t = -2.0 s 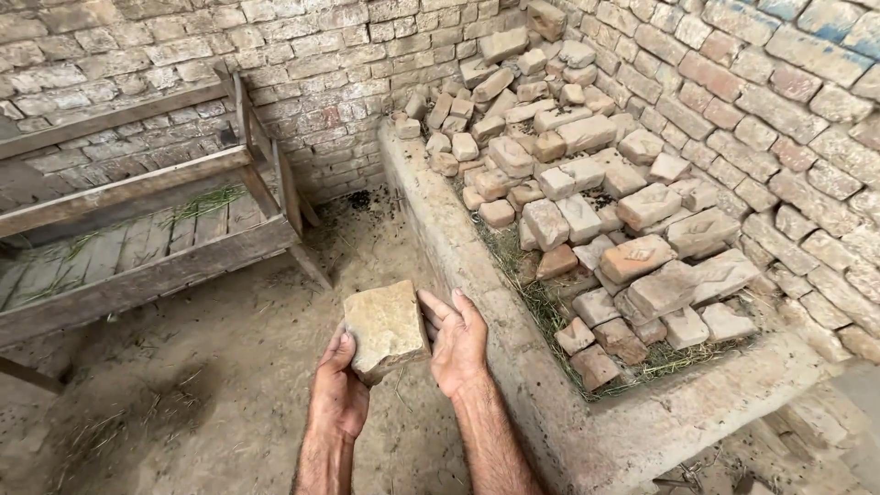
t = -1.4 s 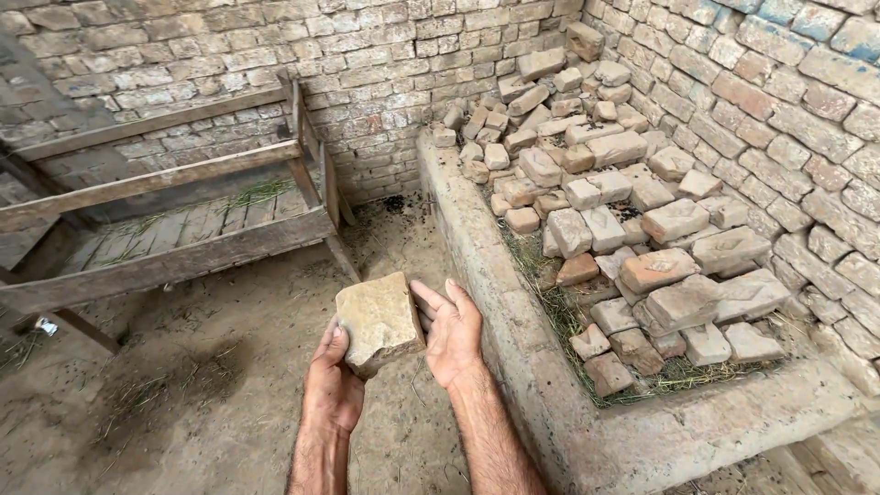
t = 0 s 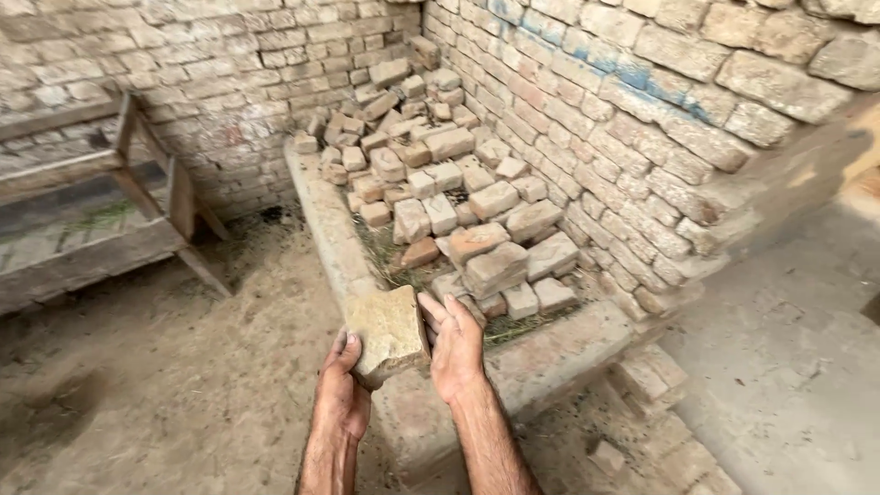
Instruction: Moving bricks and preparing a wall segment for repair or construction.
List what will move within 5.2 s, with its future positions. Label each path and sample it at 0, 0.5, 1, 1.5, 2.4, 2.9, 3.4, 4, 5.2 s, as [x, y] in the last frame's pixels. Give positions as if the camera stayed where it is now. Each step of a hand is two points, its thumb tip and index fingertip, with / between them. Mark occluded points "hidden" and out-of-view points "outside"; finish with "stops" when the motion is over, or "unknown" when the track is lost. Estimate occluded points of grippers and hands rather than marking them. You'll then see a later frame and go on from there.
yellowish half brick: [386, 334] [464, 287] [536, 248] [563, 237] [533, 239] [524, 256] [533, 252] stops
left hand: [352, 337]/[357, 324] [435, 287]/[434, 279] [517, 248]/[506, 246] [544, 242]/[531, 242] [540, 251]/[521, 248] [532, 273]/[513, 269] [519, 275]/[498, 273] [512, 263]/[486, 259] [551, 254]/[512, 251]
right hand: [453, 296]/[417, 296] [516, 260]/[488, 260] [572, 225]/[558, 226] [582, 222]/[571, 219] [545, 247]/[541, 239] [540, 282]/[528, 260] [534, 281]/[530, 262] [533, 261]/[534, 245] [580, 250]/[568, 221]

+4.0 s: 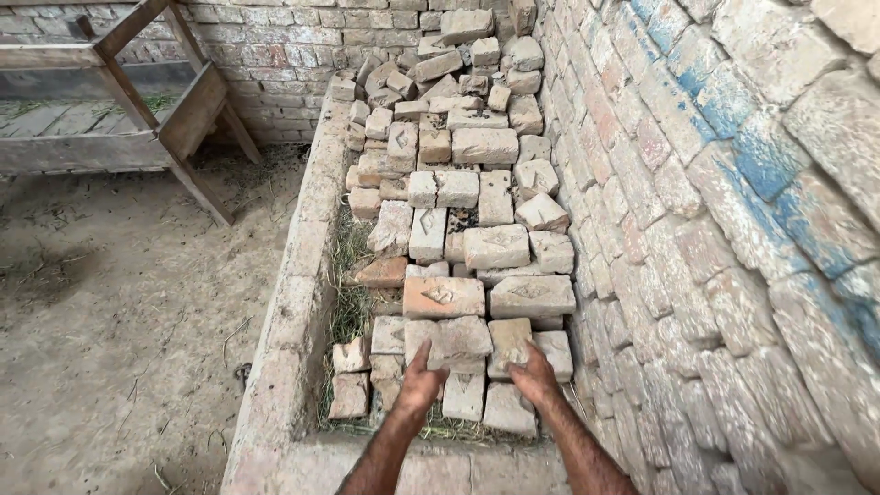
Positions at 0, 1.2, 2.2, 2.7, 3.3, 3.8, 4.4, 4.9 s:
left hand: [447, 371]/[426, 342] [402, 455]/[369, 402] outside outside outside outside outside outside
right hand: [507, 364]/[526, 338] [512, 434]/[522, 372] outside outside outside outside outside outside

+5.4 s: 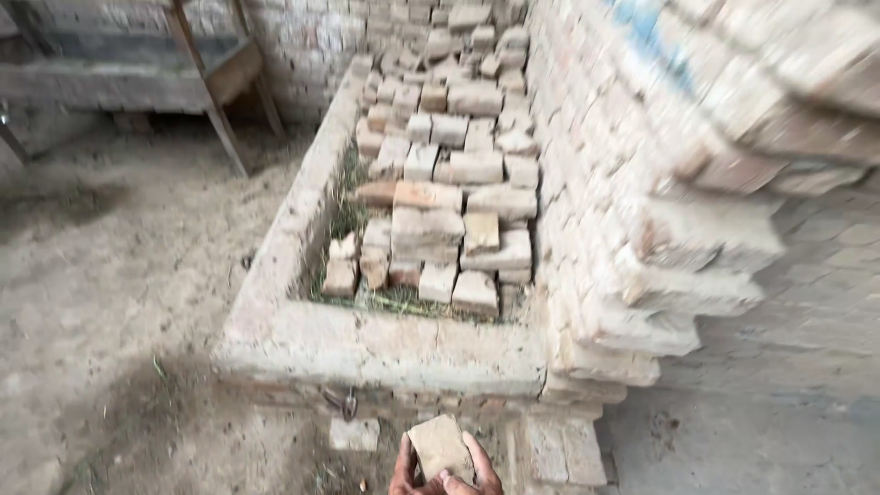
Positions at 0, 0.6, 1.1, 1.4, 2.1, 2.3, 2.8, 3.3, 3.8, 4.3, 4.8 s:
small grey-beige brick piece: [440, 448] [469, 300] [520, 194] [529, 152] [531, 176] [532, 186] [529, 183] [520, 195] [526, 168] [526, 168] hidden
left hand: [444, 467]/[415, 427] [463, 323]/[451, 291] [501, 260]/[476, 228] [519, 208]/[487, 202] [513, 188]/[517, 214] [510, 195]/[520, 216] [512, 201]/[503, 228] [498, 209]/[490, 238] [420, 171]/[419, 186] [264, 159]/[263, 171] [143, 213]/[136, 222]
right hand: [454, 472]/[464, 432] [490, 320]/[499, 303] [515, 249]/[526, 239] [526, 223]/[542, 215] [540, 233]/[546, 226] [537, 241]/[541, 235] [533, 227]/[539, 227] [509, 242]/[523, 232] [513, 182]/[520, 185] [463, 150]/[466, 156] [380, 132]/[383, 136]

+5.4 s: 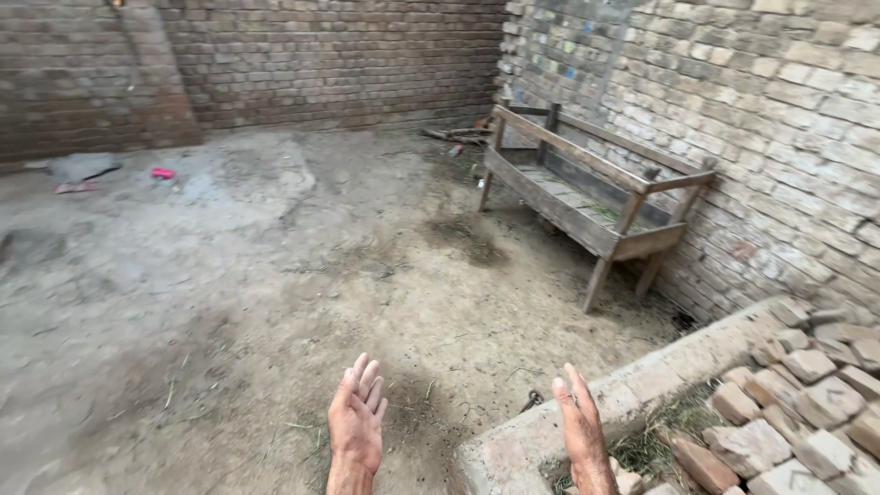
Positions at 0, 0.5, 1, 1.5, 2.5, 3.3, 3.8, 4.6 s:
left hand: [344, 371]/[360, 355] [327, 440]/[334, 414] [246, 469]/[257, 444] [144, 421]/[164, 404] [81, 315]/[94, 310] [119, 236]/[128, 237] [128, 204]/[140, 208] [137, 152]/[141, 159]
right hand: [557, 375]/[569, 366] [542, 370]/[545, 354] [473, 355]/[476, 339] [364, 329]/[379, 314] [248, 221]/[262, 219] [249, 175]/[262, 180] [242, 160]/[257, 166] [235, 118]/[243, 125]

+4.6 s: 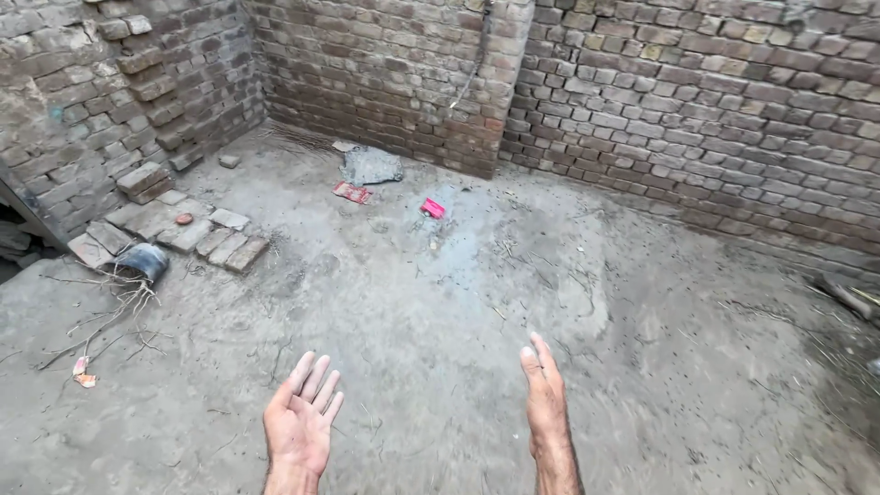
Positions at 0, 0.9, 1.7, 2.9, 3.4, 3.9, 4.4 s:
left hand: [291, 374]/[311, 356] [355, 195]/[368, 197] [369, 132]/[375, 141] [403, 72]/[413, 79] [398, 73]/[404, 82] [429, 102]/[433, 113] [446, 172]/[444, 180]
right hand: [525, 348]/[533, 336] [502, 194]/[515, 204] [493, 129]/[497, 138] [499, 73]/[505, 81] [487, 72]/[490, 79] [472, 113]/[480, 115] [468, 152]/[479, 154]

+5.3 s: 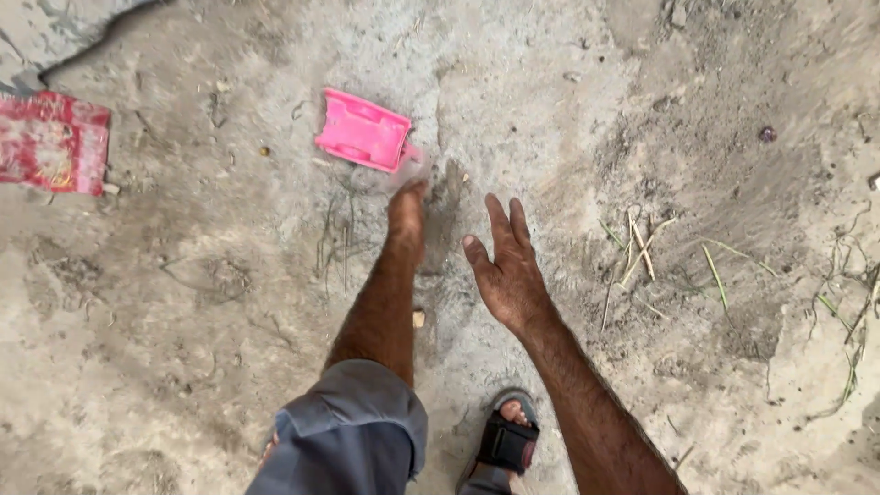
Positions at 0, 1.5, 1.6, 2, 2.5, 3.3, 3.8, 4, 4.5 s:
clear plastic cup: [410, 170] [384, 342] [407, 334] hidden hidden hidden hidden hidden hidden
left hand: [425, 186]/[428, 186] outside unknown
right hand: [469, 237]/[497, 197] outside unknown

